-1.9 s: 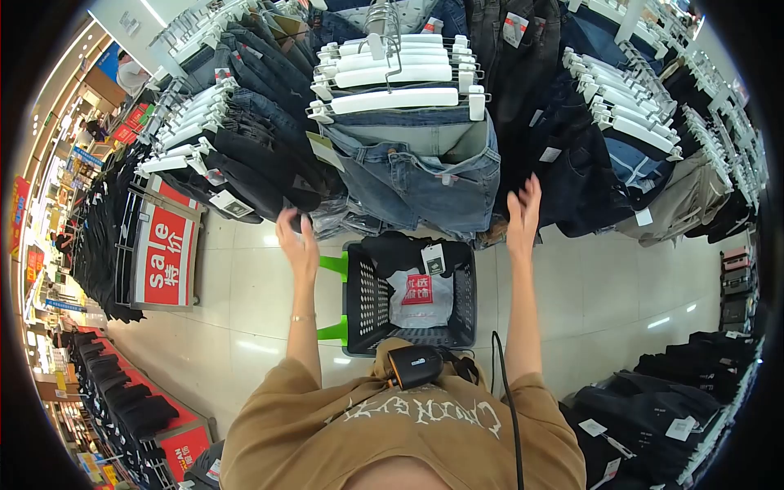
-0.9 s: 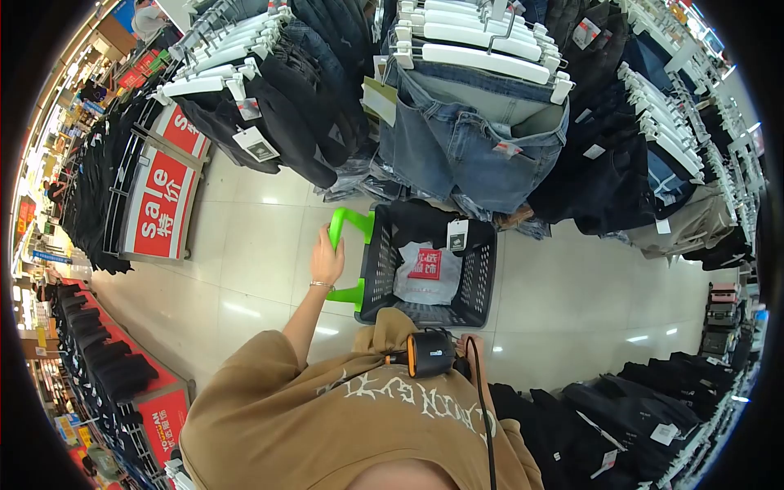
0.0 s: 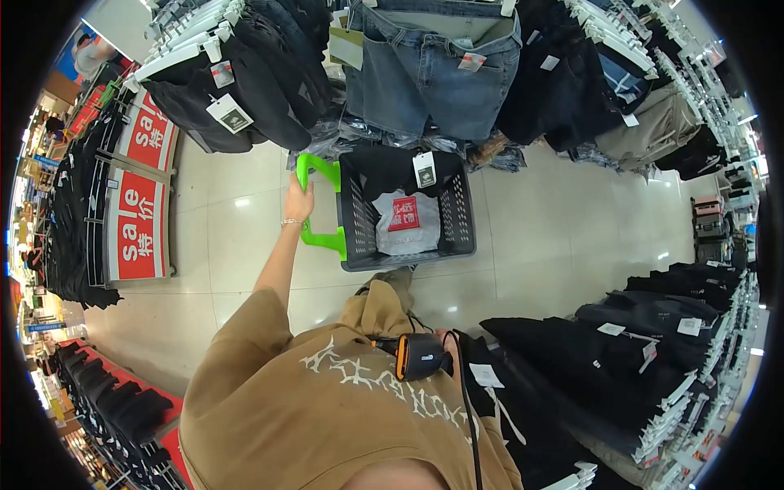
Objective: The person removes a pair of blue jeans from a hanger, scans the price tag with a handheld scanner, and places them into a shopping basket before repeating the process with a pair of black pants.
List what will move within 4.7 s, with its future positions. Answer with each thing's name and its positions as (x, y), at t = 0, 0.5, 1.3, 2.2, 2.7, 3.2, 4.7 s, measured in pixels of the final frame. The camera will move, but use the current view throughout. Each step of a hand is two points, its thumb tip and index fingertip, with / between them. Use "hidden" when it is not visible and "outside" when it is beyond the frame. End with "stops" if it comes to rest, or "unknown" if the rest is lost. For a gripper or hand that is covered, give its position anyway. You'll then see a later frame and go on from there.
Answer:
black shopping basket with green handle: (402, 211) (375, 212) (360, 211) (294, 208) (289, 208) (293, 210) (281, 215)
left hand: (310, 182)/(298, 171) (280, 187)/(269, 179) (279, 184)/(269, 173) (207, 192)/(202, 187) (201, 193)/(195, 193) (200, 192)/(194, 194) (195, 193)/(191, 193)
right hand: (434, 330)/(431, 331) (427, 333)/(423, 337) (378, 302)/(376, 303) (352, 291)/(355, 291) (355, 277)/(362, 277) (390, 272)/(390, 275) (334, 281)/(336, 285)

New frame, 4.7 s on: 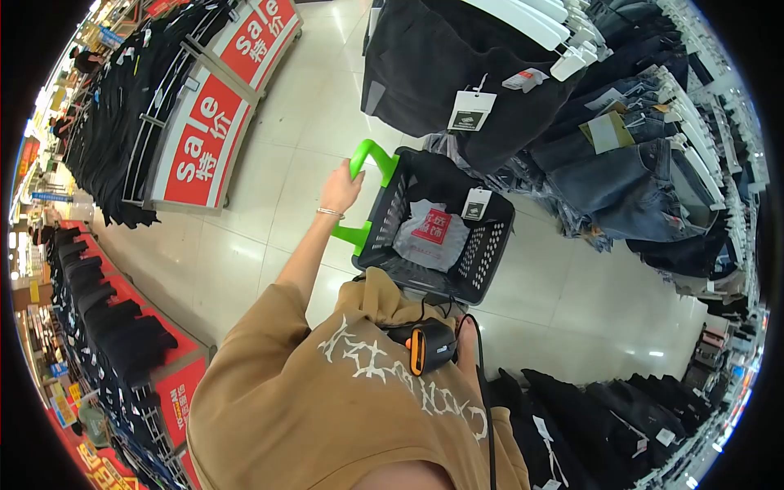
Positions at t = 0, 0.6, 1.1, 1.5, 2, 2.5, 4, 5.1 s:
black shorts with tags: (443, 181) (443, 181) (443, 181) (443, 181) (431, 172) (437, 177) (419, 262) (484, 270)
left hand: (363, 173)/(351, 167) (342, 169)/(329, 162) (343, 171)/(329, 145) (387, 187)/(385, 165) (410, 166)/(393, 159) (425, 162)/(407, 157) (403, 227)/(405, 232) (402, 228)/(427, 208)
right hand: (458, 315)/(455, 316) (456, 319)/(456, 317) (457, 314)/(457, 314) (463, 318)/(462, 319) (459, 330)/(457, 331) (462, 344)/(460, 346) (466, 268)/(453, 257) (565, 292)/(567, 280)

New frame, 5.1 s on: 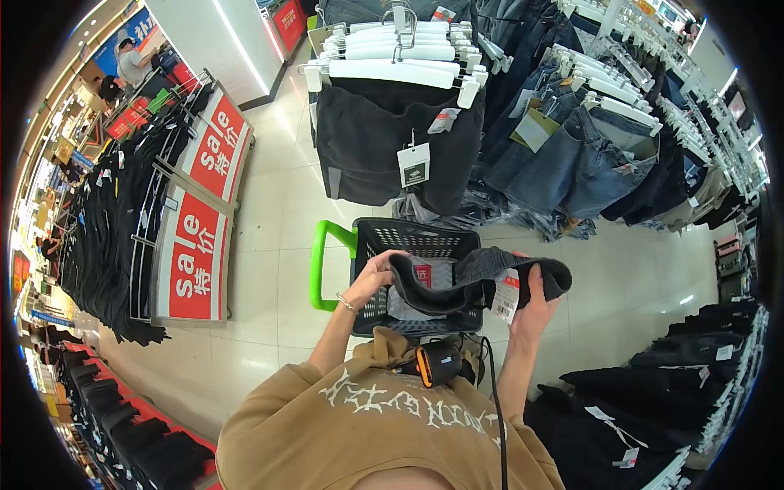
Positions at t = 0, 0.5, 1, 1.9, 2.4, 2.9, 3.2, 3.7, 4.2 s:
black shorts with tags: (466, 284) (471, 292) (465, 285) (462, 304) (419, 274) (411, 263) (413, 255) (422, 254) (410, 268)
black and orange barcode scanner: (437, 363) (437, 363) (437, 363) (437, 363) (437, 363) (440, 364) (456, 326) (481, 297) (493, 292)
left hand: (389, 279)/(404, 257) (416, 270)/(424, 265) (427, 304)/(432, 262) (454, 321)/(450, 301) (425, 261)/(422, 259) (421, 256)/(415, 252) (426, 253)/(423, 249) (423, 263)/(423, 254) (420, 274)/(413, 254)
right hand: (534, 267)/(533, 257) (543, 262)/(543, 257) (509, 264)/(507, 260) (498, 276)/(498, 275) (477, 372)/(460, 338) (431, 382)/(419, 365) (436, 351)/(429, 341) (461, 314)/(468, 302) (463, 309)/(469, 302)

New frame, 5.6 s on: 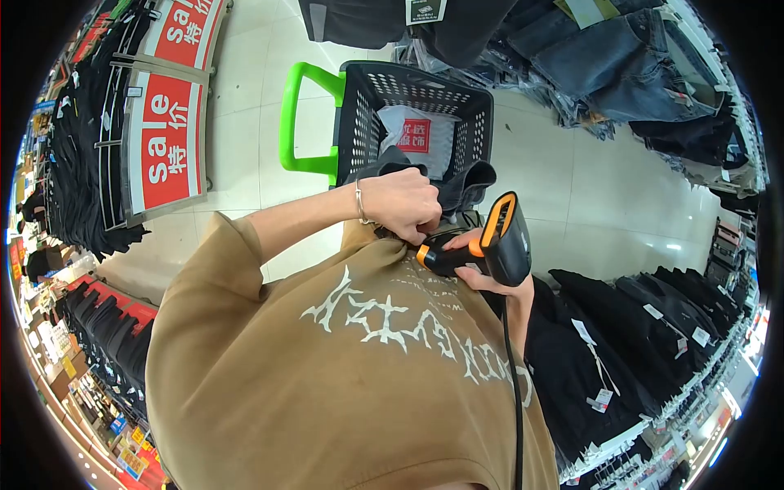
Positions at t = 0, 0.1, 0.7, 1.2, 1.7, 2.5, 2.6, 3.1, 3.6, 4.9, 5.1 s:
black shorts with tags: (448, 186) (452, 187) (504, 180) (540, 146) (586, 145) (552, 31) (532, 17) (408, 22) outside outside outside
black and orange barcode scanner: (500, 241) (492, 250) (500, 253) (451, 239) stops
left hand: (414, 237)/(410, 226) (419, 236)/(414, 226) (466, 226)/(464, 216) (527, 183)/(553, 158) (609, 162)/(616, 135) (427, 86)/(425, 61) (392, 49)/(396, 39) outside outside outside outside
right hand: (460, 272)/(456, 246) (453, 276)/(449, 250) (495, 262)/(489, 241) (572, 232)/(551, 192) (595, 131)/(596, 109) outside unknown

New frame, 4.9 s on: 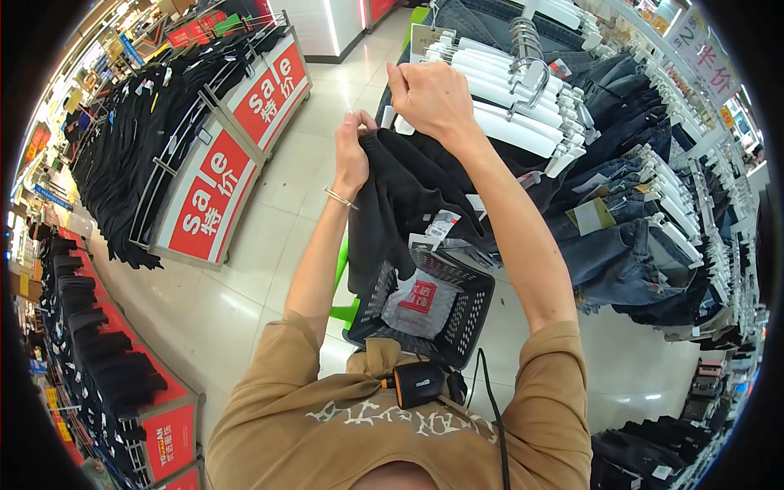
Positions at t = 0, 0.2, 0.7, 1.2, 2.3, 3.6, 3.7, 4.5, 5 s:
black shorts with tags: (402, 200) (404, 202) (419, 197) (422, 201) (418, 197) (446, 189) (444, 187) (453, 203) (450, 201)
left hand: (349, 113)/(371, 137) (342, 110)/(369, 138) (357, 107)/(382, 120) (379, 95)/(411, 95) (374, 89)/(401, 104) (587, 172)/(588, 165) (588, 173)/(591, 164) (582, 173)/(579, 162) (596, 188)/(581, 174)
right hand: (390, 68)/(408, 88) (392, 66)/(410, 88) (397, 65)/(414, 89) (394, 70)/(416, 90) (498, 209)/(498, 210) (575, 206)/(573, 202) (572, 205)/(570, 201) (570, 207)/(566, 206) (564, 204)/(561, 202)

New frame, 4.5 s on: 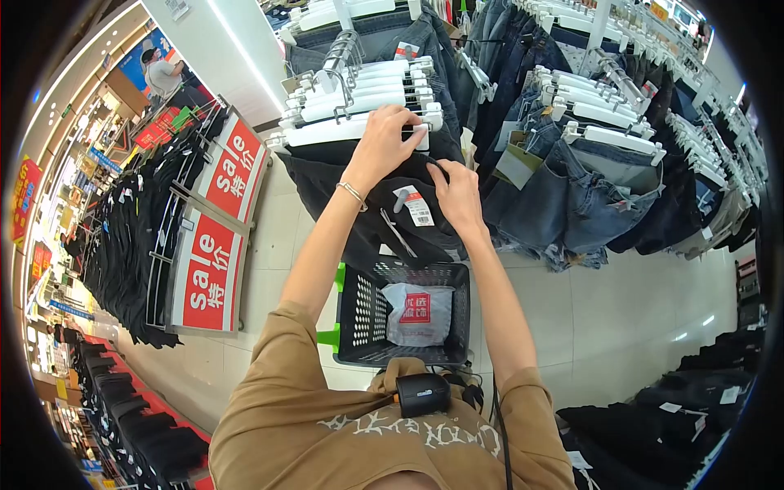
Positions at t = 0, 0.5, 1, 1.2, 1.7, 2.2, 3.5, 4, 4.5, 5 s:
black shorts with tags: (382, 211) (380, 210) (392, 215) (390, 218) (388, 216) (392, 242) stops
black and orange barcode scanner: (421, 393) (421, 393) (421, 393) (421, 393) (421, 393) (421, 393) (444, 432) (429, 434) (450, 431) (476, 426)
white clip hanger: (343, 130) (346, 131) (360, 136) (365, 134) (364, 134) (355, 144) hidden hidden hidden hidden
left hand: (421, 129)/(414, 122) (433, 134)/(416, 132) (452, 93)/(425, 122) (453, 91)/(429, 121) (443, 96)/(422, 125) (435, 119)/(420, 131) (400, 343)/(403, 343) (388, 380)/(395, 378) (396, 385)/(402, 383) (412, 387)/(415, 382)
right hand: (432, 165)/(436, 166) (430, 166)/(432, 165) (439, 170)/(442, 166) (442, 167)/(441, 165) (446, 159)/(443, 156) (476, 205)/(484, 179) (446, 446)/(427, 418) (442, 453)/(418, 428) (456, 442)/(452, 442) (473, 442)/(468, 428)

